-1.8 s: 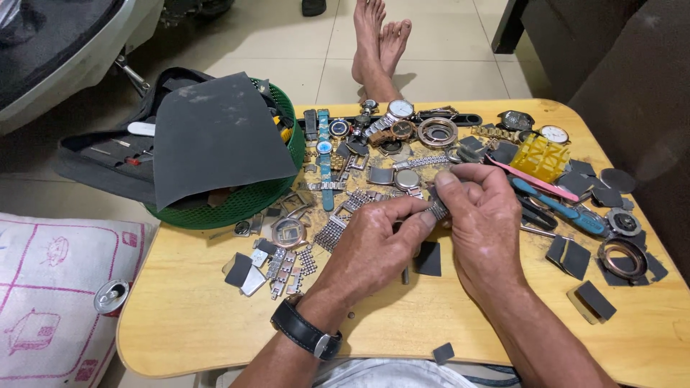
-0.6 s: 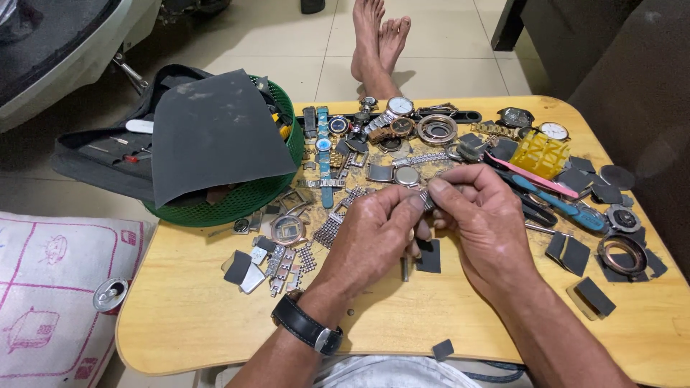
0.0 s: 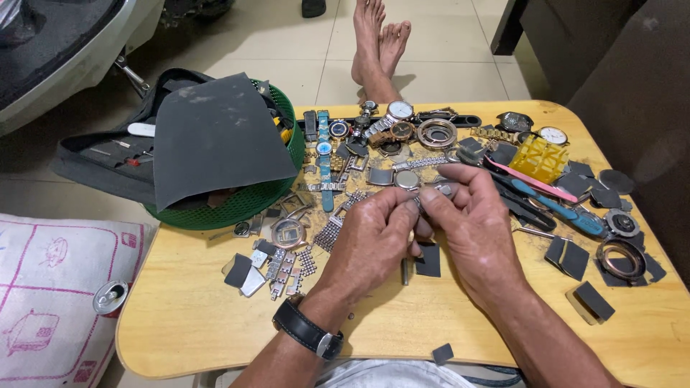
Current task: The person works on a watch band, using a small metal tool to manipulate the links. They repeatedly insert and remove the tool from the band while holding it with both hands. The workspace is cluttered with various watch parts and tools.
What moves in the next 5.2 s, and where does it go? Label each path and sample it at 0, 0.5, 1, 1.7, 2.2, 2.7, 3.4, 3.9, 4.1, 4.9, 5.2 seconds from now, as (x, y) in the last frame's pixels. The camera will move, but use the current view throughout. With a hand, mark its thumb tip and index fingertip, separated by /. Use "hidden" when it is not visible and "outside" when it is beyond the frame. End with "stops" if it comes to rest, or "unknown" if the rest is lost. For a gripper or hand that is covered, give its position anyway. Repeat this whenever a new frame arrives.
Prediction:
watch with silver metal link band: (418, 205) (427, 208) (423, 207) (429, 207) (420, 210) (427, 215) (431, 215) (429, 213) (422, 211) stops
left hand: (407, 208)/(427, 210) (420, 214)/(434, 216) (417, 213)/(433, 219) (421, 216)/(436, 219) (410, 207)/(428, 214) (419, 219)/(436, 226) (422, 221)/(436, 233) (418, 217)/(428, 231) (411, 211)/(427, 224) (418, 214)/(430, 225) (415, 216)/(427, 228)
right hand: (423, 191)/(439, 170) (434, 180)/(451, 168) (424, 188)/(448, 167) (444, 176)/(455, 165) (428, 184)/(433, 176) (430, 182)/(446, 175) (435, 179)/(453, 173) (439, 177)/(458, 170) (429, 184)/(453, 171) (427, 180)/(442, 174) (427, 183)/(438, 176)

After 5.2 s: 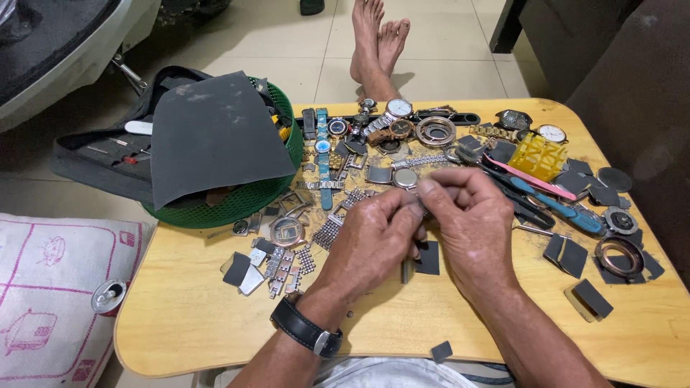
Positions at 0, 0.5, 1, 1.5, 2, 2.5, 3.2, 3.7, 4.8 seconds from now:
right hand: (424, 180)/(435, 173) (429, 180)/(452, 167) (417, 187)/(443, 166) (429, 182)/(449, 168) (436, 176)/(454, 164) (428, 180)/(444, 168) (439, 177)/(461, 165) (410, 188)/(437, 164) (413, 189)/(436, 172)

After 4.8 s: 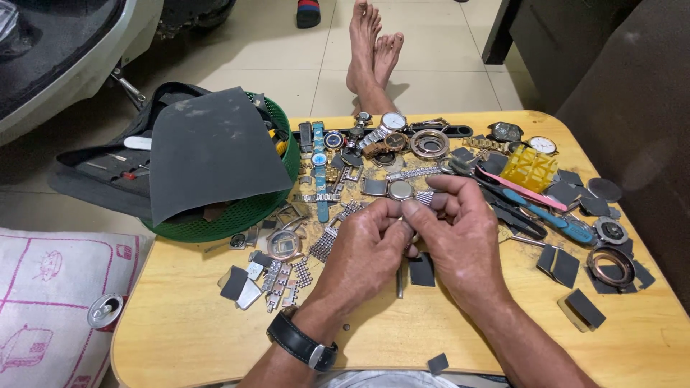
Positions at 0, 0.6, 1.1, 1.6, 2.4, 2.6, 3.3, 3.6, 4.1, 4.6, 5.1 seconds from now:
watch with silver metal link band: (412, 218) (414, 221) (407, 218) (409, 219) (430, 234) (420, 230) (423, 220) (423, 217) (421, 214) (417, 215) (414, 214)
left hand: (407, 230)/(420, 223) (412, 234)/(422, 223) (404, 226)/(416, 219) (406, 224)/(416, 217) (422, 242)/(427, 242) (416, 233)/(420, 240) (422, 233)/(423, 239) (421, 228)/(422, 239) (413, 220)/(425, 235) (410, 224)/(422, 236) (407, 222)/(423, 236)
right hand: (409, 201)/(431, 184) (422, 196)/(437, 181) (406, 202)/(430, 183) (413, 197)/(436, 181) (435, 190)/(452, 181) (424, 193)/(444, 178) (431, 188)/(444, 179) (428, 187)/(440, 180) (417, 195)/(437, 178) (424, 192)/(442, 175) (412, 197)/(432, 175)

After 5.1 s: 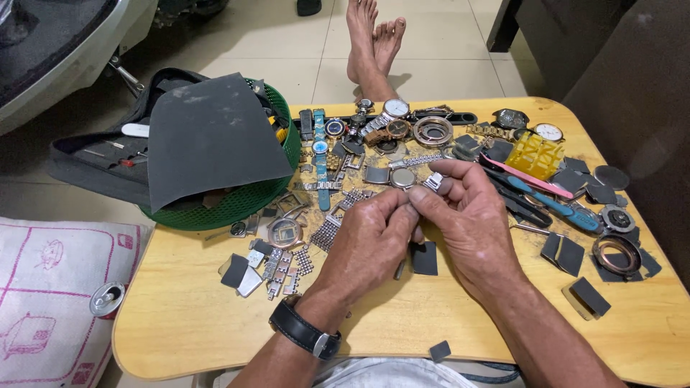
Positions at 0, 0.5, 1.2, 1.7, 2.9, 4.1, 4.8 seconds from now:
right hand: (413, 188)/(434, 165) (421, 179)/(438, 165) (410, 188)/(431, 167) (435, 174)/(451, 166) (436, 175)/(450, 166) (431, 175)/(444, 168) (430, 179)/(445, 168)

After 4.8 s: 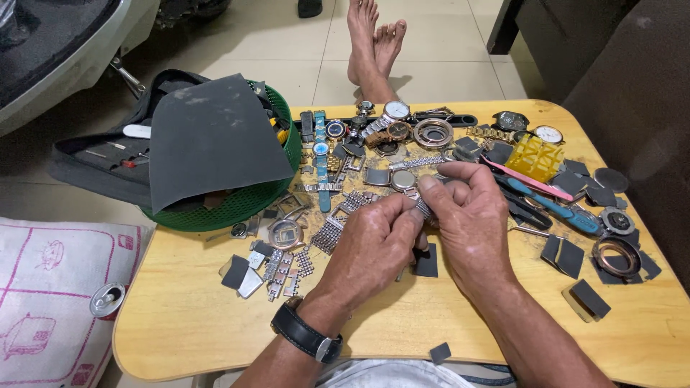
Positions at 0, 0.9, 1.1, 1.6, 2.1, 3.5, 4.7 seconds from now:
left hand: (414, 216)/(426, 233) (400, 205)/(419, 216) (411, 216)/(427, 228) (405, 218)/(423, 225) (414, 217)/(429, 226) (408, 210)/(424, 187) (401, 212)/(414, 226)
right hand: (430, 180)/(446, 170) (406, 191)/(429, 168) (431, 177)/(443, 169) (417, 187)/(436, 170) (418, 180)/(434, 168) (421, 185)/(438, 169) (413, 189)/(417, 181)

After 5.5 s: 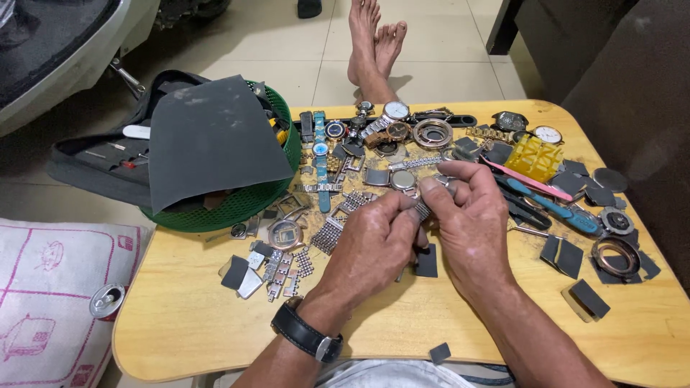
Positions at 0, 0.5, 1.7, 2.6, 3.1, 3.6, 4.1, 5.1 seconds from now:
left hand: (409, 216)/(422, 220) (411, 216)/(427, 224) (415, 225)/(427, 234) (408, 210)/(422, 223) (406, 210)/(419, 221) (413, 214)/(428, 214) stops

